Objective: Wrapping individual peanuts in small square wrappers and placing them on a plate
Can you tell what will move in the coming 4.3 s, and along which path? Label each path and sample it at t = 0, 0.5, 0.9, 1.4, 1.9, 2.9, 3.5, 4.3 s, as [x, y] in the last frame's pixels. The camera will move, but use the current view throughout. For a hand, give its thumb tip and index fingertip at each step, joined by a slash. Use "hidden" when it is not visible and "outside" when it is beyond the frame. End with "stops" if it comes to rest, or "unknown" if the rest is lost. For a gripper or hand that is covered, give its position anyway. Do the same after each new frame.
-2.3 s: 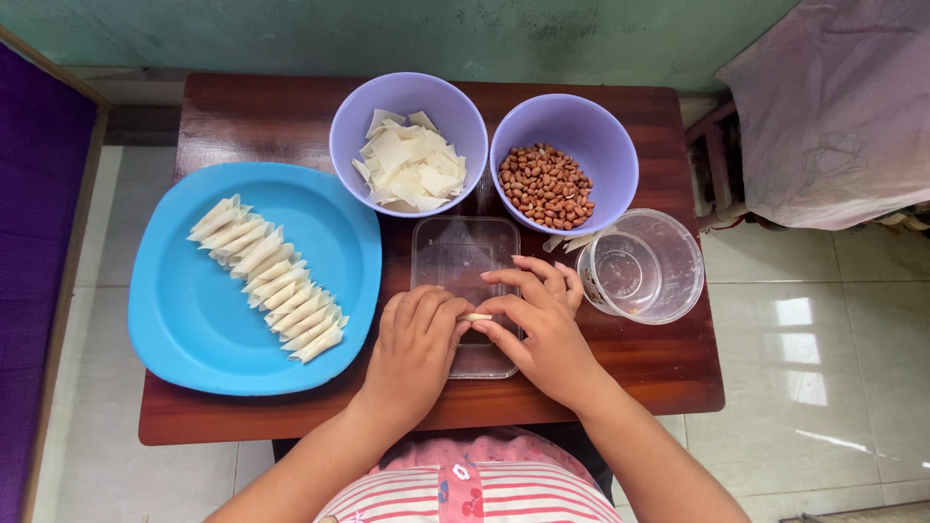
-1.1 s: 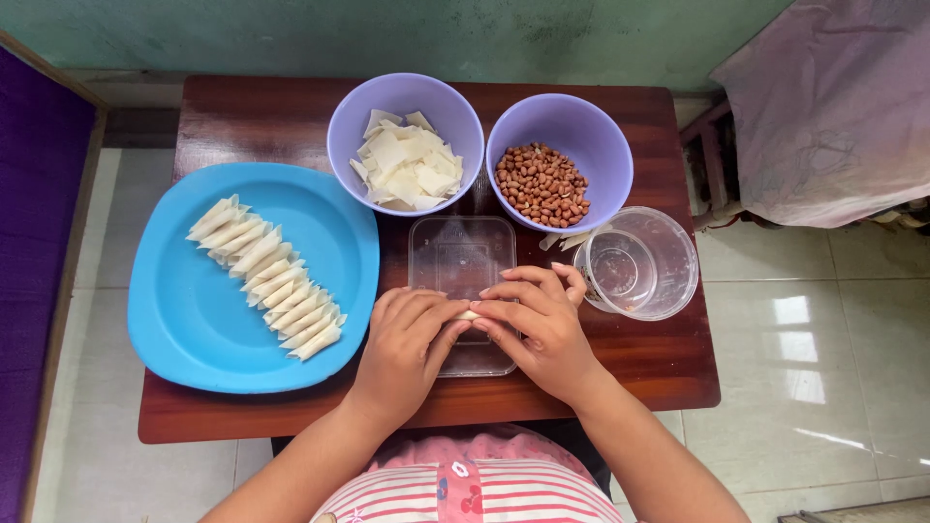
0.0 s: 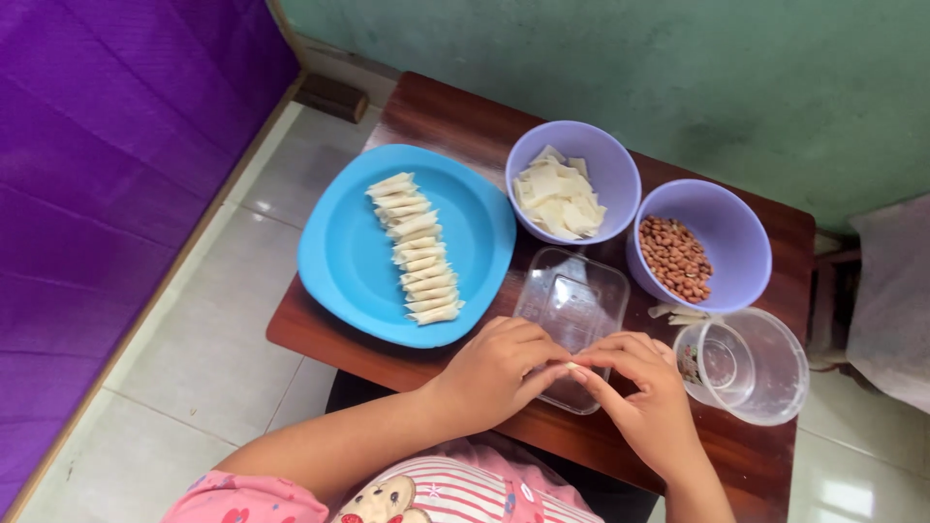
rolled white peanut wrapper: [571, 366] [462, 313] [424, 271] [422, 274] [438, 267] stops
small white square wrapper: hidden hidden hidden hidden hidden [596, 169] [598, 179] [602, 197]
left hand: [568, 371]/[570, 361] [455, 317]/[462, 311] [417, 273]/[422, 270] [415, 279]/[419, 272] [455, 244]/[461, 225] [547, 185]/[537, 182] [531, 165]/[537, 163] [592, 206]/[606, 194]
right hand: [575, 375]/[572, 368] [469, 314]/[474, 312] [435, 275]/[439, 271] [429, 276]/[431, 269] [593, 227]/[591, 215] [598, 185]/[595, 167] [595, 226]/[587, 231] [604, 206]/[594, 193]

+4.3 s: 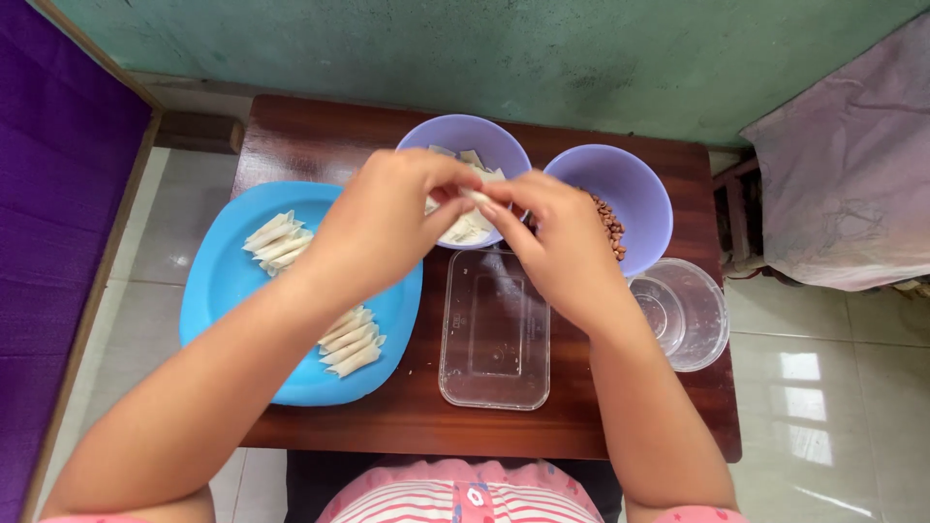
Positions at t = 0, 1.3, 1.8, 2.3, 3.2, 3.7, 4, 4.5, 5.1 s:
small white square wrapper: [478, 199] [523, 326] [522, 329] [519, 331] [518, 334] [513, 343] [511, 332] stops
left hand: [471, 211]/[483, 193] [513, 321]/[512, 323] [506, 315]/[509, 302] [503, 315]/[517, 297] [504, 319]/[513, 297] [496, 345]/[504, 348] [503, 347]/[512, 328] [492, 360]/[506, 319] [519, 375]/[527, 350]
right hand: [482, 209]/[469, 196] [534, 338]/[531, 326] [529, 340]/[528, 336] [528, 343]/[526, 341] [527, 358]/[523, 358] [512, 365]/[508, 360] [516, 376]/[510, 363] [517, 376]/[509, 361] [549, 376]/[544, 359]

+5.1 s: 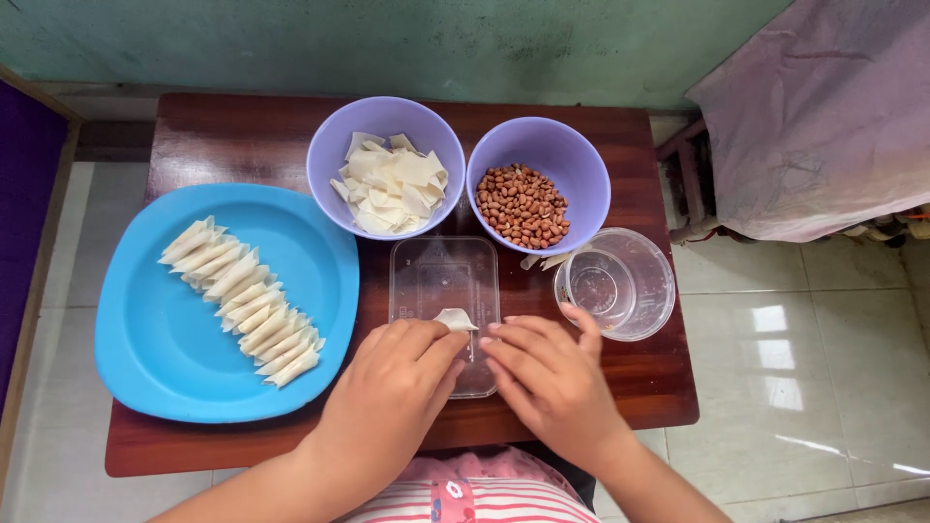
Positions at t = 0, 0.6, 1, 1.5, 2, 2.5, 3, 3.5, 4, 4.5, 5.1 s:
left hand: [458, 365]/[465, 339] [498, 200]/[504, 207] [497, 196]/[504, 202] [516, 222]/[511, 220] [441, 342]/[439, 338] [442, 339]/[438, 340] [452, 344]/[443, 341] [457, 350]/[451, 351] [455, 352]/[450, 356] stops
right hand: [489, 363]/[482, 345] [543, 226]/[539, 214] [540, 226]/[539, 214] [540, 204]/[549, 197] [458, 334]/[458, 326] [459, 331]/[454, 324] [455, 326]/[451, 321] [455, 330]/[450, 321] [453, 334]/[451, 328] [468, 348]/[464, 344] [468, 352]/[462, 341]

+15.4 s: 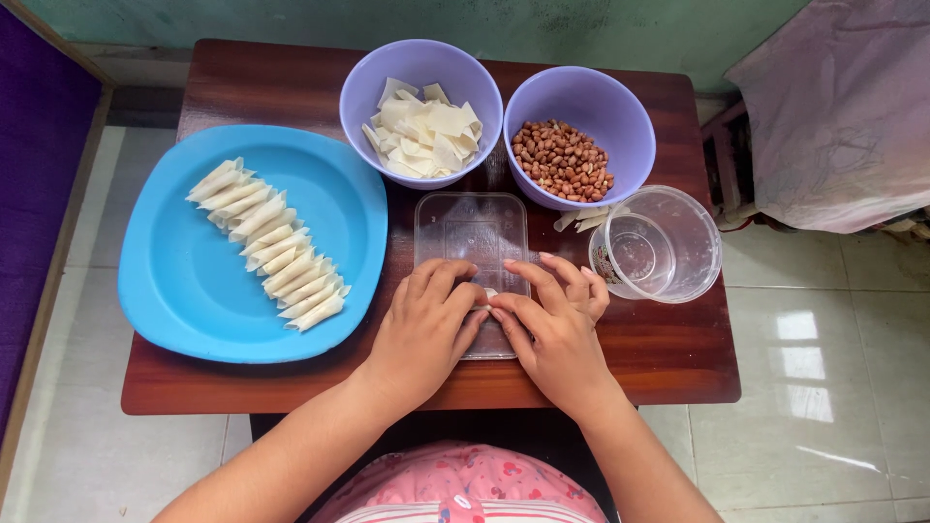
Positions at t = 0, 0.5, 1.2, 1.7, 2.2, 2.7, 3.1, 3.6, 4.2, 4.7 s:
right hand: [497, 308]/[497, 305] [495, 313]/[496, 305] [493, 308]/[496, 302] [493, 309]/[494, 303] [492, 307]/[493, 303] [497, 310]/[490, 293] [663, 265]/[640, 265] [607, 277]/[624, 270] [522, 313]/[486, 302] [521, 310]/[476, 296]

